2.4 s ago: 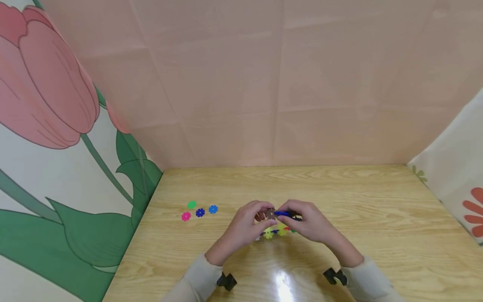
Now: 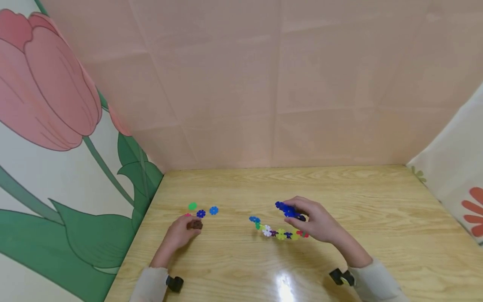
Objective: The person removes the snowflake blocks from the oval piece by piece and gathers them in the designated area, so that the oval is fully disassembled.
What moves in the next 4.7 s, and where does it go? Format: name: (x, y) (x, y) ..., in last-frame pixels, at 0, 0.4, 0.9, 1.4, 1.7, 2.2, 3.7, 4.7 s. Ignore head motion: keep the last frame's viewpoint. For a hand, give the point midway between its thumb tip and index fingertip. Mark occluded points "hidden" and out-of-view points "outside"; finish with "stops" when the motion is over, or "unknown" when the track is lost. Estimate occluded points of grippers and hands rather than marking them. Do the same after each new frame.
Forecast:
dark blue snowflake block: (280, 206) (279, 206) (275, 209) (270, 212) (268, 214) (268, 214) (239, 212) (210, 223)
dark blue snowflake block: (289, 211) (287, 212) (285, 213) (280, 215) stops
left hand: (209, 226) (209, 224) (228, 216) (262, 214) (273, 215) (282, 218) (251, 211) (221, 223)

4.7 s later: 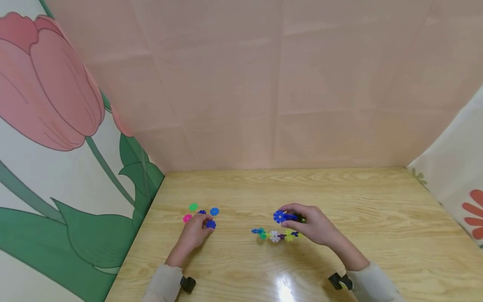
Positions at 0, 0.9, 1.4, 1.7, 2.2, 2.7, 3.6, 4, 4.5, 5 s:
dark blue snowflake block: (279, 216) (277, 218) (275, 216) (274, 216) (273, 217) (271, 216) (229, 220) (209, 221) (193, 226) (187, 230)
dark blue snowflake block: (290, 217) (287, 218) (286, 217) (285, 216) (283, 215) (283, 217) (283, 209) stops
left hand: (222, 224) (225, 220) (259, 214) (277, 217) (286, 218) (284, 217) (241, 221) (221, 221) (205, 227) (197, 230)

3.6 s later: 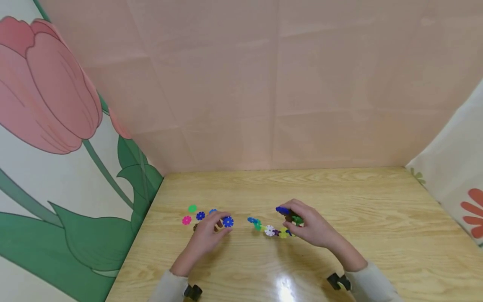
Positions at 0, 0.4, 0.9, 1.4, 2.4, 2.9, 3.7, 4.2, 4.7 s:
dark blue snowflake block: (228, 221) (208, 223) (192, 228) (186, 232) stops
dark blue snowflake block: (282, 210) (280, 207) (281, 207) (280, 207) (274, 209) (271, 212) (267, 212) (263, 211) (247, 207)
brown snowflake block: hidden hidden (289, 213) (288, 213) (283, 213) (281, 214) stops
light green snowflake block: (297, 220) (296, 218) (297, 219) (296, 218) (293, 215) (291, 215) stops
left hand: (240, 222) (220, 223) (204, 229) (196, 232) (262, 217) (279, 212) (281, 215) (277, 212) (260, 207)

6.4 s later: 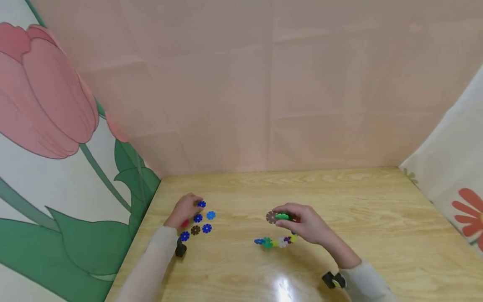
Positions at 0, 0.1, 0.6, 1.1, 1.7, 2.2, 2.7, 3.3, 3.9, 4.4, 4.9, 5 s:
brown snowflake block: (272, 217) (271, 216) (267, 217) (264, 220) (264, 218) (262, 221) (263, 222) (261, 219) (255, 221) (221, 212) (195, 205) (192, 206)
light green snowflake block: (282, 216) (281, 215) (277, 214) (274, 219) (274, 219) (272, 220) (273, 221) (271, 218) (278, 214) (279, 210) stops
left hand: (211, 204) (212, 200) (253, 203) (278, 223) (278, 221) (277, 224) (278, 223) (275, 222) (267, 223) (234, 212) (208, 206) (205, 206)

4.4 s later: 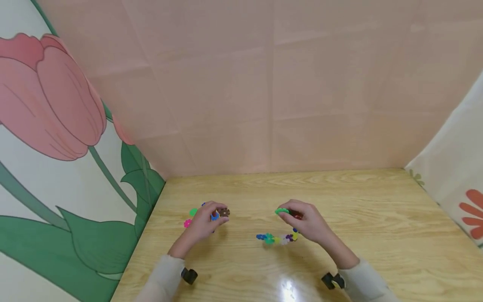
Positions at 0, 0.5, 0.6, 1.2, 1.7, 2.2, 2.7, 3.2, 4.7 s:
brown snowflake block: (224, 212) (199, 206) (196, 207) (184, 209) stops
light green snowflake block: (281, 211) (279, 207) (279, 208) (277, 208) (277, 207) (272, 209) (269, 216) (266, 219) (259, 217)
left hand: (237, 213) (212, 207) (208, 207) (195, 208) (192, 207) (227, 201) (268, 215) (278, 222) (274, 219)
right hand: (288, 215) (287, 216) (286, 215) (288, 216) (288, 216) (286, 216) (284, 220) stops

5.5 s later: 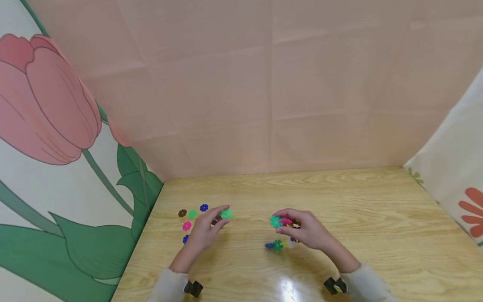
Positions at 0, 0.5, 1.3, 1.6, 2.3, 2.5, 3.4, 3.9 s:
light green snowflake block: (226, 215) (198, 216) (175, 221) stops
left hand: (238, 214) (209, 215) (186, 221) (187, 218) (240, 211) (258, 218) (279, 224) (280, 224)

